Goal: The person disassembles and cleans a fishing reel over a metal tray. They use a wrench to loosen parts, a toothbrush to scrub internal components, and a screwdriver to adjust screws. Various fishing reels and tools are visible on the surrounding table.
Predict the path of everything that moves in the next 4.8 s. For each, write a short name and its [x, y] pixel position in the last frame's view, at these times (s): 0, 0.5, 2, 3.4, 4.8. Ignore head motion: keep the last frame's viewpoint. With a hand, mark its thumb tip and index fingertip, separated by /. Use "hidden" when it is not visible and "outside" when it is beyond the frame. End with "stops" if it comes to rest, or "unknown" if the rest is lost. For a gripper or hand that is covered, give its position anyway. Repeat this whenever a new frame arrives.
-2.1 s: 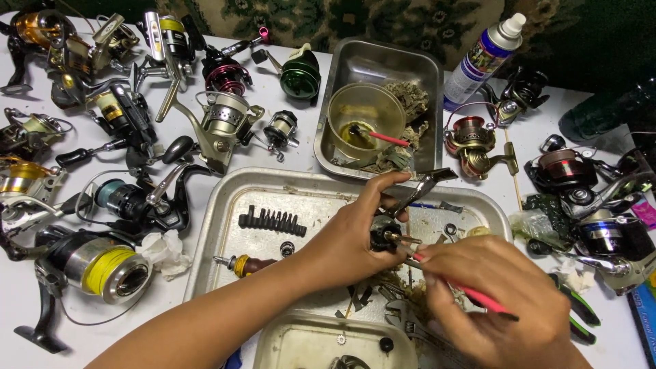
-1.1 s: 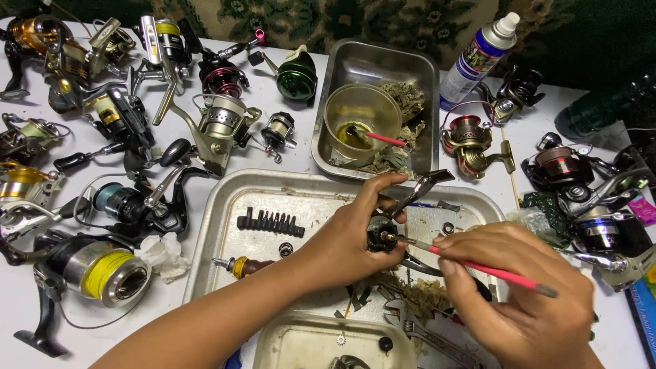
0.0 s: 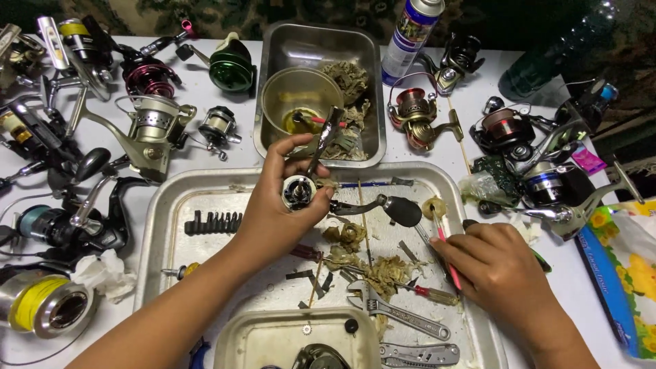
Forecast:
partly disassembled fishing reel body with crank: [300, 192] [301, 198] [307, 196] [309, 206] [303, 196]
thin red-handled brush: [448, 256] hidden [395, 239] stops
left hand: [329, 195]/[310, 139] [329, 200]/[319, 147] [336, 204]/[326, 156] [333, 216]/[328, 161] [331, 204]/[323, 151]
right hand: [446, 267]/[434, 243] [403, 238]/[393, 214] [407, 235]/[401, 214] [351, 301]/[354, 299] [407, 241]/[392, 219]

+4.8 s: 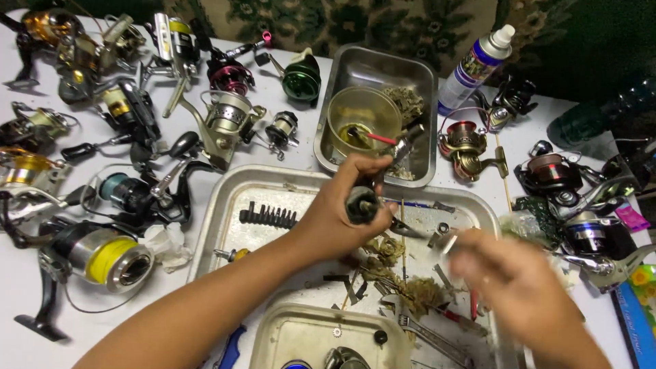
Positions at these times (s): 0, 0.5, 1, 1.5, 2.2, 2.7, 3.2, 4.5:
partly disassembled fishing reel body with crank: [362, 204] [363, 207] [374, 223] [377, 234] [386, 244] [387, 239] [386, 238] [383, 225]
brass pinion gear with bearing: hidden hidden hidden hidden [392, 247] hidden hidden [395, 223]
left hand: [393, 215]/[390, 165] [394, 216]/[391, 167] [404, 239]/[401, 182] [410, 240]/[413, 171] [410, 260]/[430, 194] [399, 259]/[428, 192] [400, 258]/[427, 193] [398, 246]/[414, 167]
right hand: [456, 262]/[440, 240] [428, 292]/[420, 273] [386, 309]/[412, 312] [391, 292]/[416, 294] [427, 272]/[434, 244] [398, 244]/[397, 235] [400, 246]/[396, 234] [394, 231]/[401, 218]

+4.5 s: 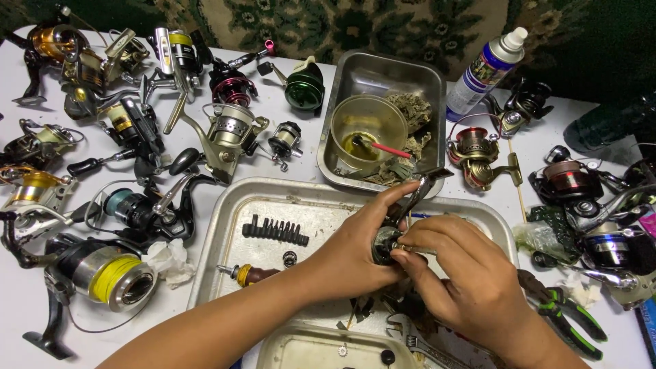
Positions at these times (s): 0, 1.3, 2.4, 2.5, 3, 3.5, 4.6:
partly disassembled fishing reel body with crank: [386, 245] [386, 249] [388, 254] [388, 254] [390, 261] [393, 265] [386, 244]
brass pinion gear with bearing: [399, 246] [405, 248] [427, 267] [454, 273] [485, 275] [487, 267] [473, 229]
left hand: [402, 268]/[419, 183] [410, 273]/[431, 213] [417, 275]/[433, 219] [422, 281]/[434, 219] [418, 288]/[437, 226] [421, 291]/[440, 230] [422, 263]/[424, 207]
right hand: [398, 254]/[406, 240] [405, 254]/[411, 247] [434, 276]/[441, 254] [463, 277]/[468, 272] [506, 274]/[502, 267] [510, 267]/[506, 260] [499, 229]/[497, 219]

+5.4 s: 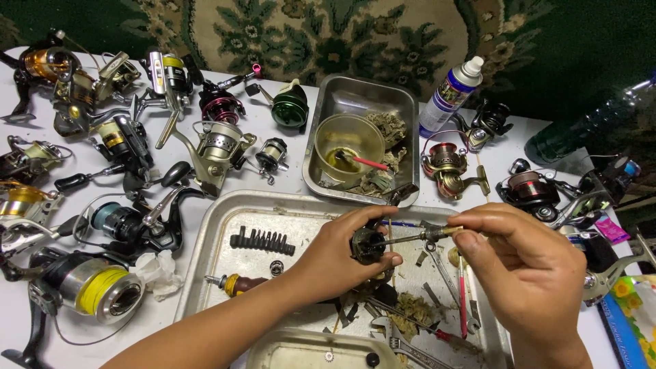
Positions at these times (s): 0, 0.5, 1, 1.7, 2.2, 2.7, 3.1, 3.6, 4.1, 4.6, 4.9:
partly disassembled fishing reel body with crank: [367, 245] [369, 253] [368, 255] [367, 256] [363, 245] [331, 213] [335, 213] [318, 203] [328, 210] stops
brass pinion gear with bearing: [440, 233] [395, 253] [380, 255] [376, 256] [373, 247] [330, 206] [335, 209] [318, 197] [330, 207] stops
left hand: [400, 262]/[399, 209] [395, 273]/[404, 217] [394, 274]/[405, 218] [390, 272]/[405, 220] [397, 268]/[400, 207] [371, 224]/[363, 190] [373, 227]/[368, 201] [358, 207]/[354, 182] [362, 210]/[361, 200] stops
right hand: [458, 232]/[455, 219] [399, 259]/[401, 247] [385, 264]/[382, 250] [383, 265]/[379, 253] [379, 270]/[382, 224] [376, 253]/[371, 240] [395, 232]/[388, 221] [366, 282]/[361, 278] [374, 265]/[368, 260] [410, 223]/[398, 220] [373, 271]/[367, 282]

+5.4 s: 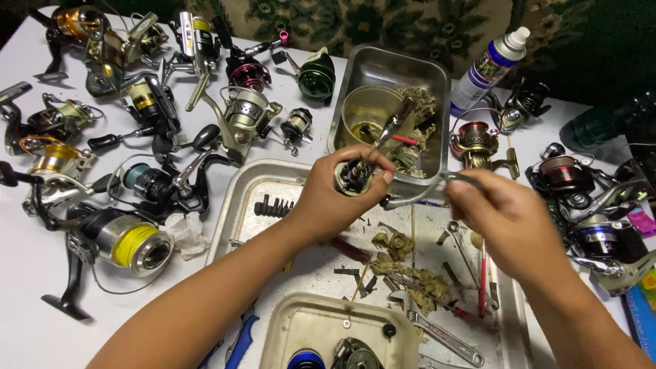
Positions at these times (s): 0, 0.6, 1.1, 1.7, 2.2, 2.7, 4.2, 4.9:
left hand: [387, 177]/[390, 173] [388, 181]/[391, 174] [389, 185]/[395, 178] [393, 183]/[398, 179] [389, 175]/[390, 170] [386, 172]/[389, 162] [394, 176]/[380, 182] [394, 179]/[384, 182]
right hand: [453, 185]/[441, 202] [380, 256]/[394, 272] [441, 195]/[429, 200] [384, 256]/[406, 277] [464, 183]/[445, 207] [374, 273]/[398, 295] [385, 253]/[408, 271] [383, 291]/[392, 296]

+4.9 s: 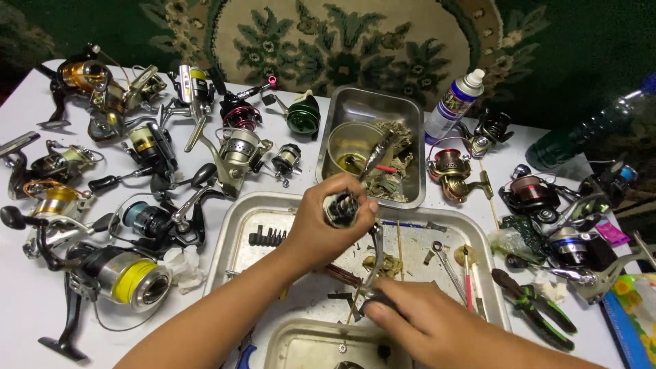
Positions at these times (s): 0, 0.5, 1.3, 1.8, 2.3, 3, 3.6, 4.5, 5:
partly disassembled fishing reel body with crank: [341, 208] [343, 210] [348, 211] [352, 209] [356, 214] [363, 225] [361, 231] [354, 227] [356, 228]
brass pinion gear with bearing: [345, 203] [347, 207] [353, 206] [357, 205] [361, 211] [367, 223] [367, 229] [361, 225] [360, 223]
left hand: [374, 205]/[365, 208] [374, 207]/[363, 214] [374, 211]/[368, 209] [376, 211]/[370, 209] [380, 215]/[371, 215] [383, 230]/[374, 222] [382, 236]/[376, 224] [377, 230]/[371, 224] [381, 226]/[372, 225]
right hand: [370, 309]/[380, 315] [384, 265]/[385, 247] [386, 298]/[387, 311] [393, 299]/[382, 294] [379, 307]/[378, 297] [375, 284]/[383, 285] [446, 266]/[443, 260] [391, 324]/[389, 298] [394, 259]/[391, 273]

